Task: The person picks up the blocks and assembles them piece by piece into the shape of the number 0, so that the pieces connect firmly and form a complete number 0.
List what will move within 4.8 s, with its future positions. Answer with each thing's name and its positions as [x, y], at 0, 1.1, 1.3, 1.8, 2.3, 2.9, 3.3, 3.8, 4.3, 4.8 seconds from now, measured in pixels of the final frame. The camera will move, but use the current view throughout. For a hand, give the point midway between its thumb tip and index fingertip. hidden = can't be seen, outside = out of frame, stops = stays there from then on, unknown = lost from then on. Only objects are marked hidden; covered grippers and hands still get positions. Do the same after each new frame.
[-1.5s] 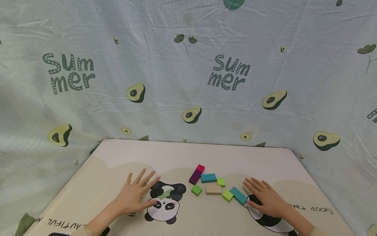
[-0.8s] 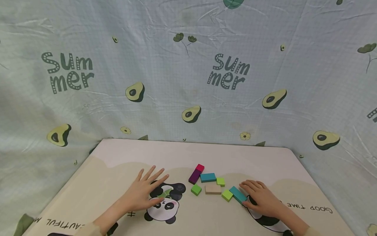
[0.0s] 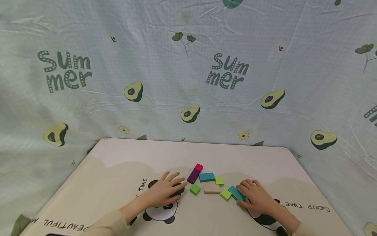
teal rectangular block: [236, 193] [236, 193] [236, 193] [236, 192] [235, 189] [235, 181] [234, 177] stops
left hand: [181, 190] [199, 194] [207, 198] [219, 204] [221, 204] stops
right hand: [233, 195] [231, 194] [231, 193] [231, 192] [232, 189] [231, 181] [230, 178] [230, 178] [232, 179] [233, 180]

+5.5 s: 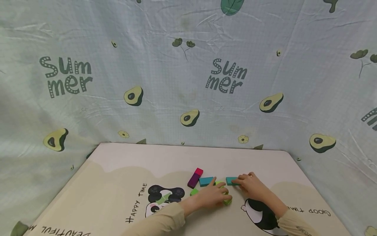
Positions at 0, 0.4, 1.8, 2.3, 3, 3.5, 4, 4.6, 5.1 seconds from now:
lime green square block: [227, 200] [227, 200] [221, 178] stops
left hand: [224, 201] [225, 200] [220, 178] [220, 175] [220, 176] stops

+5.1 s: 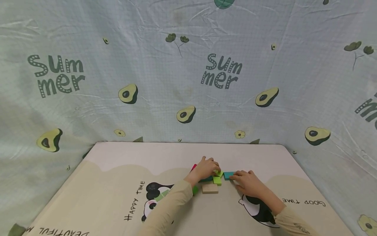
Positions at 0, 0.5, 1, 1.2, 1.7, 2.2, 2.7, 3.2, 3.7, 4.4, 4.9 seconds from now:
lime green square block: [217, 181] [217, 181] [217, 181] [217, 181] [217, 181] [216, 180] [217, 182] [225, 186] [236, 188] [247, 182] [245, 176]
right hand: [231, 182] [230, 182] [231, 181] [229, 182] [221, 186] [216, 186] [217, 189] [224, 191] [234, 192] [245, 185] [244, 179]

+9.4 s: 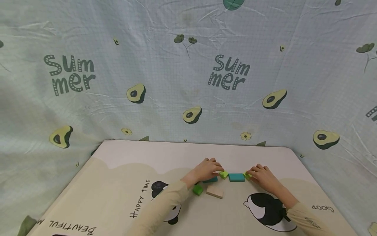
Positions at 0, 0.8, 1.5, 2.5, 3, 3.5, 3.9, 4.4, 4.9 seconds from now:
natural wood rectangular block: [215, 191] [215, 191] [215, 191] [217, 193] [219, 193] [218, 192] [214, 182] [213, 172] [213, 167]
left hand: [219, 174] [207, 178] [199, 192] [217, 195] [219, 194] [217, 190] [213, 184] [209, 173] [210, 168]

